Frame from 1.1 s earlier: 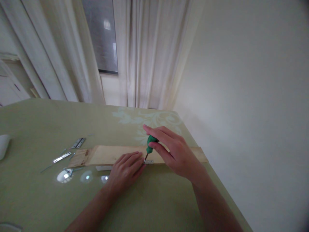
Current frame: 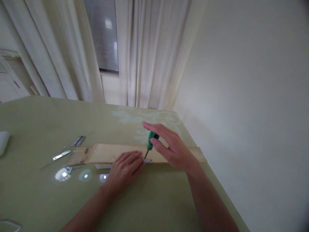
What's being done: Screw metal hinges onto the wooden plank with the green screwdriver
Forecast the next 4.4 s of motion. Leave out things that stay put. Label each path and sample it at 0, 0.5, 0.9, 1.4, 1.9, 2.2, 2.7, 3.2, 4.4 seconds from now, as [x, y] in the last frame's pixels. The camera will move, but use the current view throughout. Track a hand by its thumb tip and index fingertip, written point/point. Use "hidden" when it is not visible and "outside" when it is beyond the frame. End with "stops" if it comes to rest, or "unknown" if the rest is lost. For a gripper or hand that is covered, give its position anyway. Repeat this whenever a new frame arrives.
right hand: [149, 143]/[142, 125] [148, 143]/[146, 128] [145, 143]/[144, 127] [148, 140]/[146, 128] [145, 140]/[147, 129] [148, 139]/[146, 125] [150, 136]/[144, 122] [152, 137]/[145, 118] [146, 141]/[142, 128]

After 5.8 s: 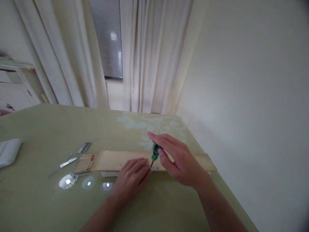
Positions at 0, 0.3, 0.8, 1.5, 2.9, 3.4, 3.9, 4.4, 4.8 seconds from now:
right hand: [160, 151]/[147, 134] [151, 156]/[151, 146] [154, 154]/[152, 146] [154, 159]/[150, 146] [158, 153]/[151, 138] [161, 150]/[152, 131] [156, 156]/[158, 147] [163, 155]/[159, 141] [146, 150]/[156, 138]

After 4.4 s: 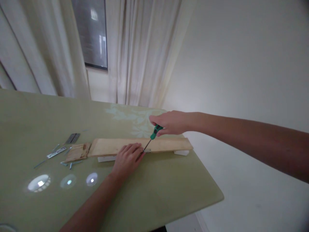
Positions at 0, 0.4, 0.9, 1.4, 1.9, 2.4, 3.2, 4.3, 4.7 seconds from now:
right hand: [157, 136]/[154, 126] [144, 133]/[150, 124] [148, 135]/[152, 124] [150, 131]/[155, 123] [146, 130]/[150, 122] [144, 131]/[151, 124] [153, 138]/[150, 131] [150, 138]/[149, 130] [157, 133]/[154, 130]

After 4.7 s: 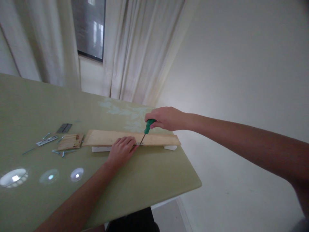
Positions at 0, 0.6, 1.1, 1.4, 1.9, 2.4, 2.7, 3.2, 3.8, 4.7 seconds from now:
green screwdriver: [147, 130] [155, 132] [162, 132] [160, 132] [160, 133] [158, 132] [159, 132] [160, 131] [157, 131] [159, 121]
left hand: [136, 145]/[136, 143] [92, 123]/[88, 118] [65, 139]/[60, 143] [59, 137]/[55, 141] [63, 135]/[59, 136] unknown
right hand: [151, 127]/[149, 125] [159, 137]/[153, 139] [158, 136]/[158, 138] [156, 136]/[156, 137] [156, 136]/[156, 138] [154, 136]/[155, 137] [156, 135]/[156, 137] [158, 135]/[158, 136] [157, 135]/[159, 133] [156, 112]/[160, 114]

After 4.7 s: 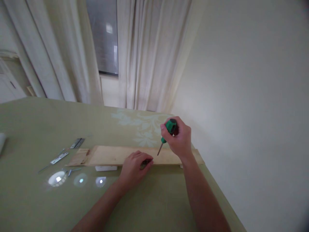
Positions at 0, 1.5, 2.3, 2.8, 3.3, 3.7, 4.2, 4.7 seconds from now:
green screwdriver: [165, 137] [158, 146] [157, 145] [154, 146] [155, 146] [158, 144] [157, 144] [156, 146]
right hand: [161, 126]/[166, 127] [158, 139]/[152, 132] [155, 140]/[149, 127] [158, 138]/[149, 126] [151, 139]/[158, 133] [155, 138]/[161, 133] [157, 147]/[160, 138] [157, 146]/[158, 137]

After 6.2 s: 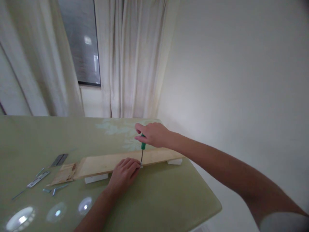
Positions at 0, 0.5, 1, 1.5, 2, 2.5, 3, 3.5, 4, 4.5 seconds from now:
small metal screw: [141, 163] [142, 164] [142, 162] [142, 163] [141, 163] [141, 161] [141, 161] [141, 162] [136, 164] [135, 166]
left hand: [138, 169]/[139, 171] [139, 168]/[138, 171] [140, 167]/[140, 164] stops
right hand: [135, 140]/[139, 135] [140, 142]/[138, 134] [143, 141]/[140, 134] [144, 139]/[138, 131] [144, 140]/[135, 132] [145, 141]/[139, 134] [144, 142]/[140, 134] [145, 141]/[142, 134] [142, 142]/[138, 135] [140, 144]/[144, 140]

